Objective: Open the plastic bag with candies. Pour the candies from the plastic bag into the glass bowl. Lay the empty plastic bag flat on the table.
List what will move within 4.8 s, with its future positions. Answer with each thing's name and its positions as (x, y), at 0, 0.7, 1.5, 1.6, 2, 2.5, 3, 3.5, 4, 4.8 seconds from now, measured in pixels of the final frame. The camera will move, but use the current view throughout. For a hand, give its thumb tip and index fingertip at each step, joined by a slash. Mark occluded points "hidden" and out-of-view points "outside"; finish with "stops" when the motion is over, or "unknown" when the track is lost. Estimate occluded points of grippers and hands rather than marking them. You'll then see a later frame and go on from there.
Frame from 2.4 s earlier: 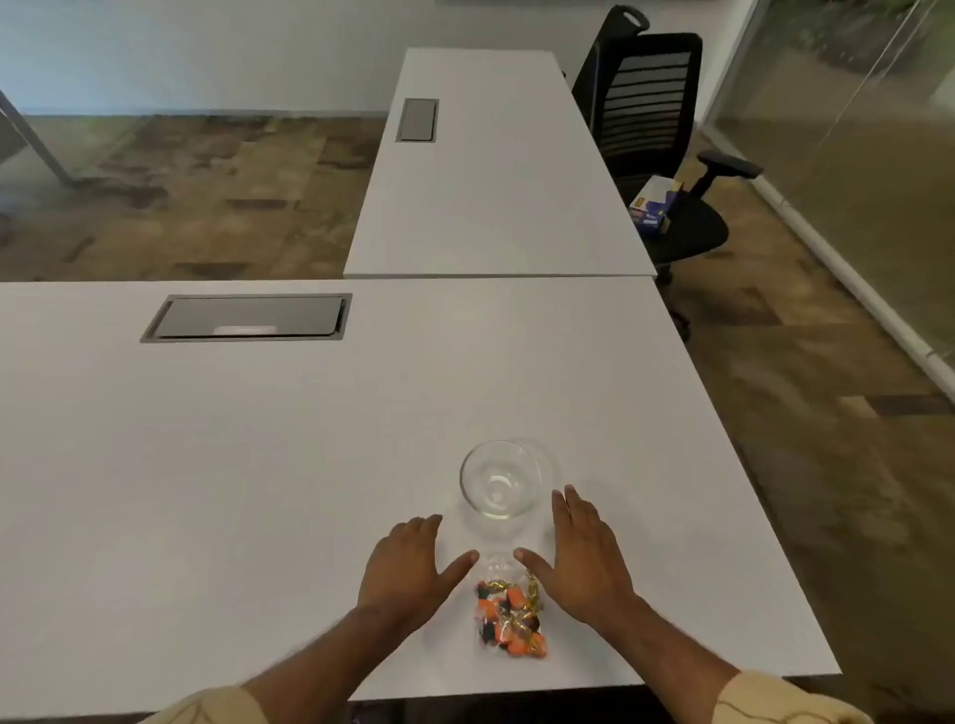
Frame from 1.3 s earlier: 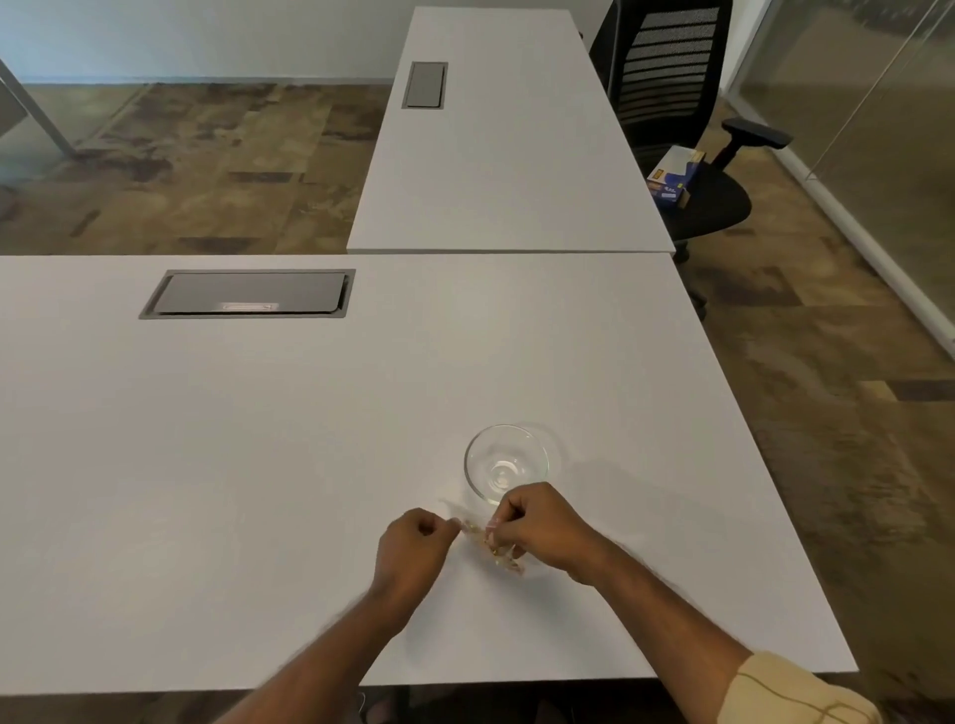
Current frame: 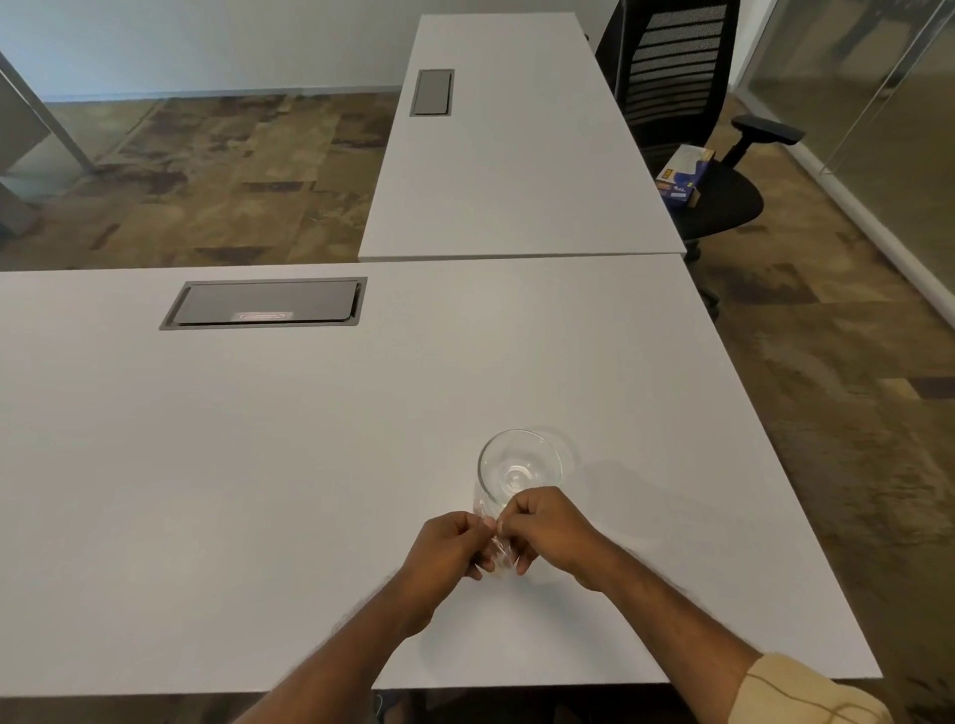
clear plastic zip bag: (497, 546) (501, 529) (535, 462) (560, 434) (562, 436) (578, 456) (560, 447) (550, 448) (551, 448) (517, 456)
orange and gold wrapped candies: (495, 555) (495, 539) (523, 479) (555, 449) (576, 445) (580, 458) (516, 474) stops
left hand: (489, 517)/(495, 548) (480, 497)/(476, 525) (517, 427)/(498, 455) (528, 410)/(519, 443) (498, 399)/(497, 429) (483, 474)/(476, 476) (480, 483)/(488, 490) (479, 484)/(484, 493) (480, 473)/(471, 480) (468, 438)/(504, 448)
right hand: (502, 527)/(505, 540) (526, 498)/(520, 518) (538, 432)/(497, 460) (533, 429)/(479, 454) (586, 419)/(551, 409) (567, 450)/(573, 432) (549, 447)/(554, 427) (555, 446)/(553, 423) (551, 435)/(558, 415) (519, 501)/(527, 484)

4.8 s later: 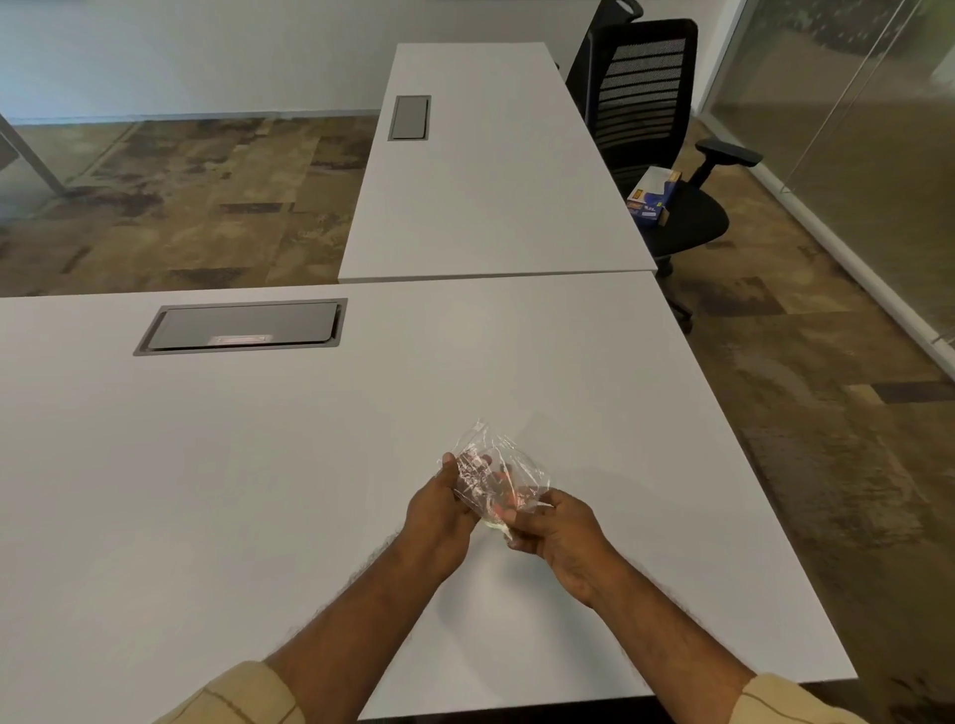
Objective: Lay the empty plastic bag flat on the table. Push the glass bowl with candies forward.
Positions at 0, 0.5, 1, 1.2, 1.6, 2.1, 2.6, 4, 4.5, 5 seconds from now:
clear plastic zip bag: (500, 473) (497, 516) (507, 567) (504, 581) (505, 565) (511, 574) (513, 576) (516, 626) stops
glass bowl: (503, 493) (503, 493) (503, 493) (503, 493) (503, 493) (503, 493) (503, 493) (503, 493) (502, 483) (531, 431)
orange and gold wrapped candies: (503, 493) (503, 493) (503, 493) (503, 493) (503, 493) (503, 493) (503, 493) (503, 493) (500, 490) (525, 442)
left hand: (451, 457)/(487, 466) (454, 479)/(481, 486) (472, 520)/(497, 529) (477, 527)/(499, 538) (496, 546)/(494, 537) (509, 563)/(511, 574) (499, 565)/(498, 579) (458, 506)/(455, 513) (480, 498)/(471, 482) (495, 451)/(500, 436)
right hand: (503, 518)/(511, 500) (538, 519)/(540, 526) (533, 516)/(524, 523) (533, 530)/(526, 536) (520, 549)/(517, 556) (519, 556)/(516, 564) (531, 561)/(527, 564) (562, 512)/(565, 511) (532, 496)/(532, 473) (560, 449)/(560, 430)

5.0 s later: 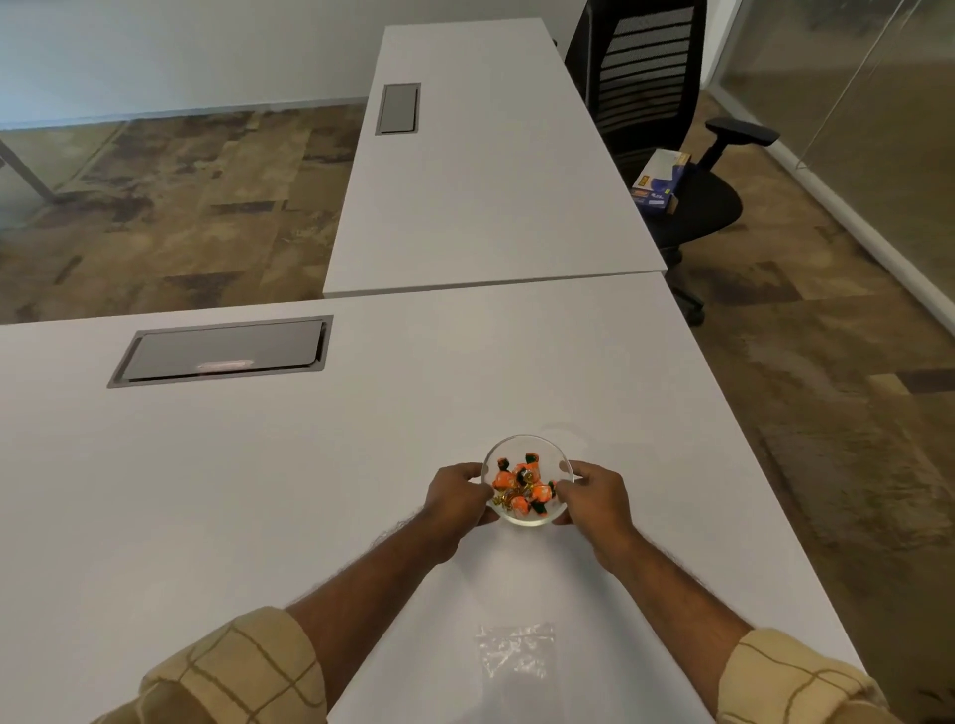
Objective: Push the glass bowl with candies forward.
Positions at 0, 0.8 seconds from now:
glass bowl: (527, 479) (602, 387)
orange and gold wrapped candies: (522, 487) (599, 390)
left hand: (489, 498)/(494, 477) (571, 402)/(568, 383)
right hand: (561, 492)/(561, 468) (629, 406)/(627, 386)

